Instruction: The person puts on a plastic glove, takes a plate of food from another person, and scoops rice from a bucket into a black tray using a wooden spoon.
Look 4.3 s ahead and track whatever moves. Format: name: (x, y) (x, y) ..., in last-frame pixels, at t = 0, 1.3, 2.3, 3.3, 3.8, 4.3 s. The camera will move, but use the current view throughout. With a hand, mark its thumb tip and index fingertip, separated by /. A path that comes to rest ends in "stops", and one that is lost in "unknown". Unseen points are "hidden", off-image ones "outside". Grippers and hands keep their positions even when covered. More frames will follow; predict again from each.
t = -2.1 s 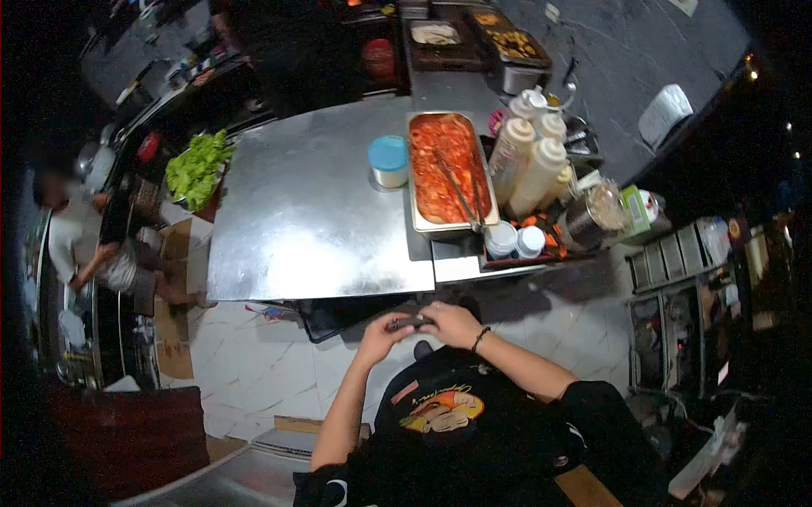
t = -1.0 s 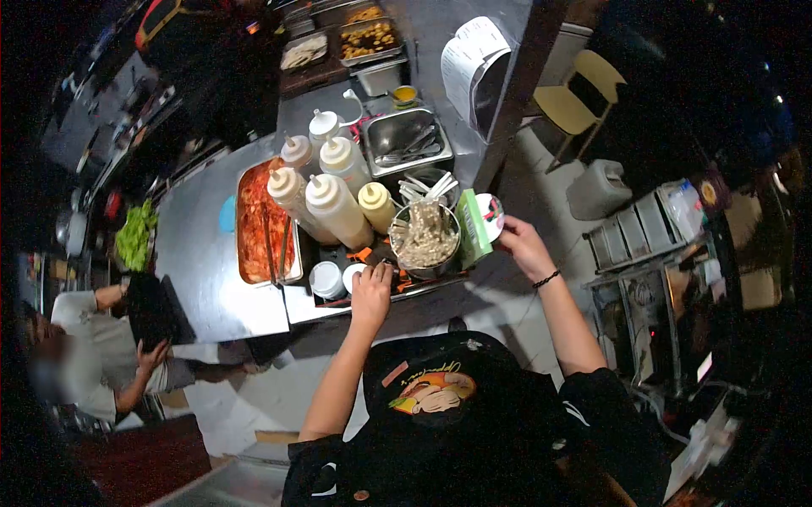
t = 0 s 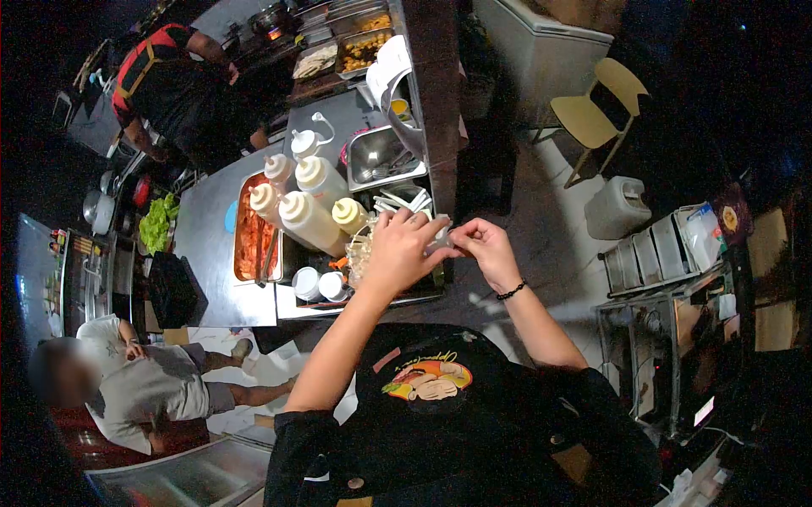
left hand: (446, 246)/(444, 221) (433, 240)/(423, 234) (445, 277)/(429, 238) (183, 403)/(185, 403) (193, 393)/(193, 396) (105, 338)/(98, 332)
right hand: (458, 232)/(456, 232) (458, 226)/(458, 216) (608, 173)/(609, 165) (186, 336)/(191, 324) (196, 395)/(200, 389) (117, 322)/(115, 320)

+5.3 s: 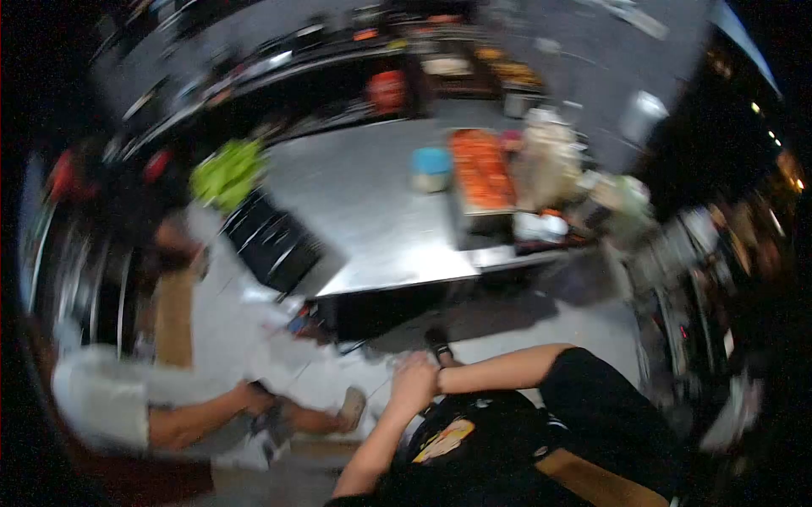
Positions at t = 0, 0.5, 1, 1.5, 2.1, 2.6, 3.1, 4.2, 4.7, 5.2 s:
plate of yellow rice and sliced vegetables: hidden (733, 268) (733, 268) (733, 268) (733, 268) (736, 272) (728, 278) (717, 287) (722, 274) (614, 299)
left hand: (428, 384)/(429, 367) (516, 387)/(525, 369) (651, 312)/(647, 306) (702, 285)/(700, 277) (729, 330)/(730, 329) (719, 256)/(714, 262) (718, 256)/(717, 258) (715, 279)/(709, 271) (722, 269)/(717, 268) (670, 329)/(671, 328)
right hand: (409, 379)/(396, 368) (466, 402)/(456, 354) (672, 314)/(645, 311) (714, 316)/(706, 299) (741, 313)/(737, 298) (747, 284)/(739, 275) (739, 289)/(731, 286) (725, 291)/(718, 288) (720, 267)/(709, 266) (623, 266)/(609, 273)

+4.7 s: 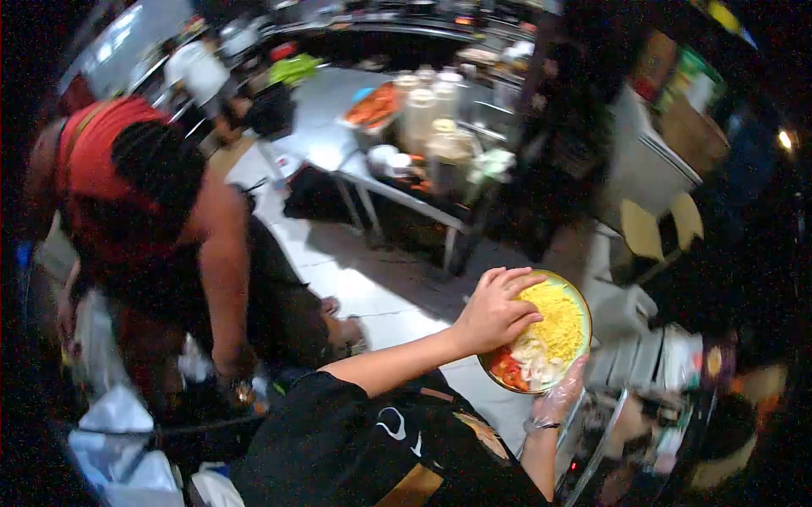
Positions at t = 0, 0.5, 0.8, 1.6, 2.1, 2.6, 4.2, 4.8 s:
plate of yellow rice and sliced vegetables: (538, 332) (328, 197) (303, 138) (341, 96) stops
metal bowl of lettuce: (293, 70) (293, 70) (293, 70) (293, 70) (293, 70) (300, 78) (330, 87) (326, 88)
left hand: (536, 318)/(529, 310) (293, 218)/(290, 213) (290, 202)/(293, 205) (217, 187)/(216, 202) (183, 180)/(183, 186) (185, 192)/(184, 194) (293, 55)/(298, 53) (315, 54)/(319, 54)
right hand: (586, 352)/(569, 336) (371, 189)/(357, 188) (329, 135)/(324, 136) (359, 98)/(363, 104) (314, 45)/(323, 42) (281, 87)/(285, 90) (312, 97)/(314, 98) (297, 89)/(296, 96)

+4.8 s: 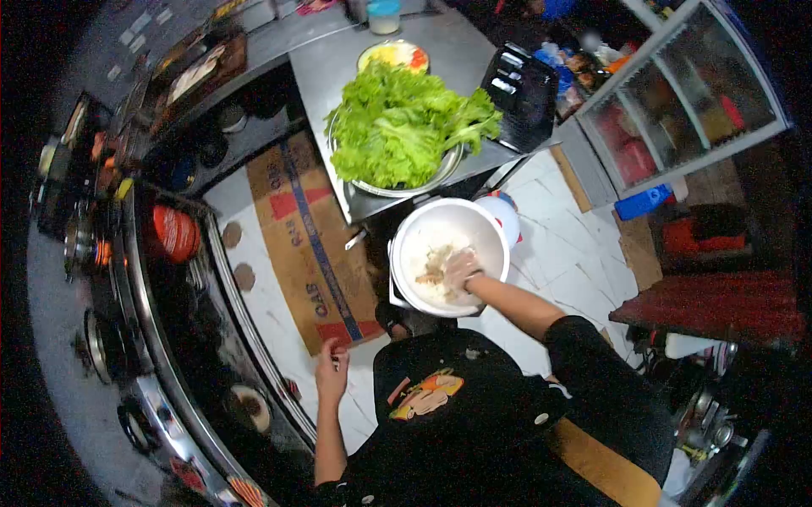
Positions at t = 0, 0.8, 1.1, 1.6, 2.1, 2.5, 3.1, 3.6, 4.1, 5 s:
black compartment tray: (521, 95) (520, 87) (523, 90) (463, 169) (307, 332) (306, 318) (298, 301) (336, 311) (340, 311) (361, 295)
left hand: (346, 350)/(336, 338) (412, 182)/(416, 185) (395, 177)/(400, 183) (436, 267)/(434, 244) (282, 385)/(290, 375) (303, 361)/(280, 350) (306, 346)/(281, 323) (341, 353)/(319, 333) (337, 348)/(311, 334) (346, 331)/(326, 314)
right hand: (441, 269)/(449, 255) (546, 108)/(553, 113) (551, 107)/(556, 114) (501, 226)/(512, 234) (454, 290)/(459, 282) (457, 288)/(462, 281) (437, 270)/(437, 266) (453, 260)/(455, 259) (450, 262)/(451, 259) (453, 256)/(452, 255)

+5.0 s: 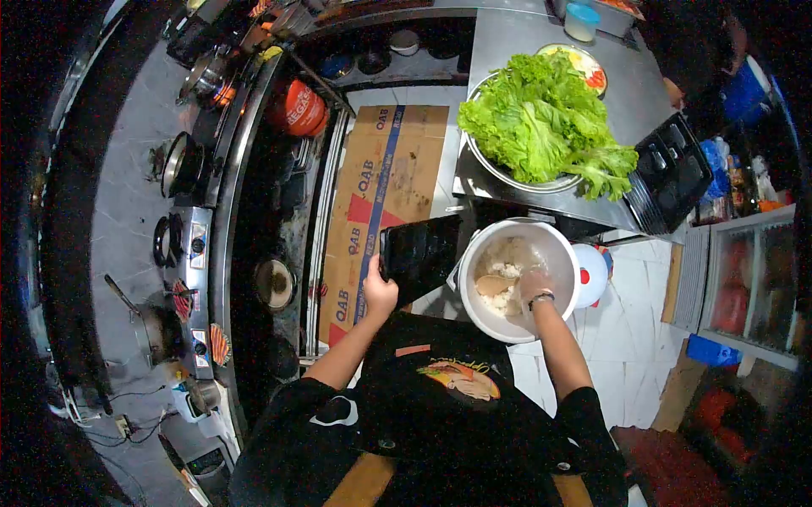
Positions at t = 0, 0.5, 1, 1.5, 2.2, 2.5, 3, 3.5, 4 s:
black compartment tray: (421, 256) (415, 258) (383, 271) (383, 276) (410, 249) (381, 251) (406, 248) (445, 251) (447, 259)
wooden rice spoon: (495, 284) (492, 284) (492, 285) (495, 284) (528, 256) stops
left hand: (387, 276)/(380, 251) (385, 282)/(380, 257) (361, 301)/(350, 278) (360, 308)/(344, 286) (366, 287)/(352, 265) (345, 289)/(330, 265) (365, 265)/(359, 241) (400, 254)/(404, 232) (401, 261)/(405, 246)
right hand: (524, 278)/(525, 276) (520, 275)/(530, 276) (523, 275)/(526, 275) (520, 272)/(520, 271) (497, 277)/(502, 267) (496, 260)/(500, 253) (520, 283)/(531, 266) (491, 285)/(465, 261) (515, 295)/(504, 276)

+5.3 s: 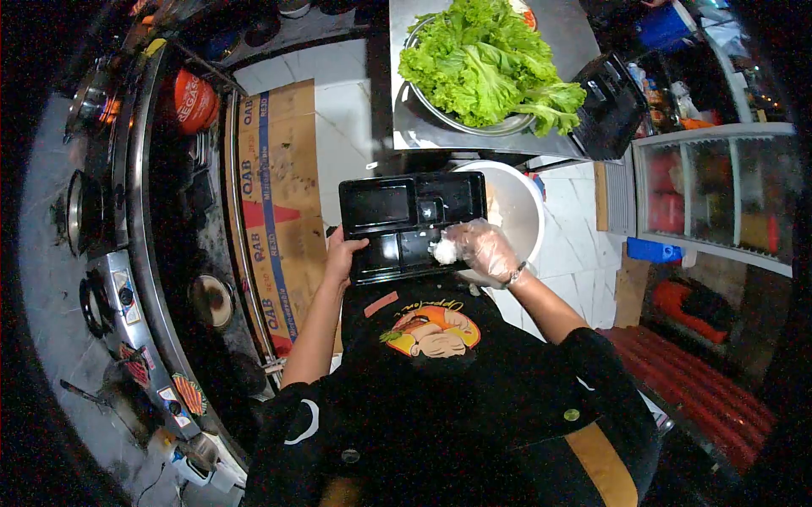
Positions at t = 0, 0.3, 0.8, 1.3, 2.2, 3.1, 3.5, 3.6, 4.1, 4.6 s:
black compartment tray: (412, 227) (412, 221) (416, 214) (417, 210) (421, 209) stops
left hand: (366, 239)/(365, 220) (368, 234)/(367, 214) (369, 227)/(370, 207) (369, 222)/(371, 202) (373, 219)/(372, 200) (373, 219)/(374, 198) (373, 220)/(375, 199) (374, 219)/(375, 197) (374, 218)/(375, 201) (377, 221)/(376, 204)
right hand: (463, 240)/(452, 229) (437, 217)/(435, 213) (448, 224)/(448, 221) (452, 198)/(455, 190) (455, 219)/(445, 207) (464, 212)/(471, 213) (461, 248)/(460, 237) (459, 245)/(456, 232) (506, 236)/(503, 227) (501, 251)/(498, 230)

